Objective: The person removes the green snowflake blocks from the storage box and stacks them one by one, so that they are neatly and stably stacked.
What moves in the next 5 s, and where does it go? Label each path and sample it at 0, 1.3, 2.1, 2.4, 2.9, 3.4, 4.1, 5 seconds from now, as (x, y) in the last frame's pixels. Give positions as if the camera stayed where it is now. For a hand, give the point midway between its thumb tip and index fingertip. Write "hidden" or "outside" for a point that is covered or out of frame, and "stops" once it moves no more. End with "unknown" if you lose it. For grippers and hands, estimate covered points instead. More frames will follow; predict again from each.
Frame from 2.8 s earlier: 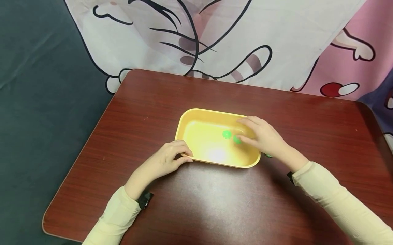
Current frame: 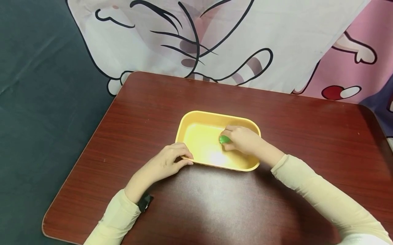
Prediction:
green snowflake block: (225, 140) (275, 146) (272, 154) stops
right hand: (223, 142) (273, 148) (272, 155) (272, 155) (271, 155) (271, 154) (266, 136) (237, 144)

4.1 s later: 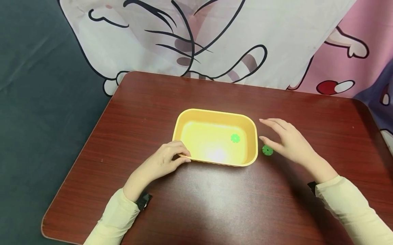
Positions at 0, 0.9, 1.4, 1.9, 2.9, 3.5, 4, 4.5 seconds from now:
green snowflake block: (235, 138) (235, 138) (229, 141) (222, 140) (220, 142) (219, 141) (238, 137) (266, 142)
right hand: (261, 132) (233, 141) (228, 143) (221, 142) (217, 144) (219, 145) (238, 139) (264, 143)

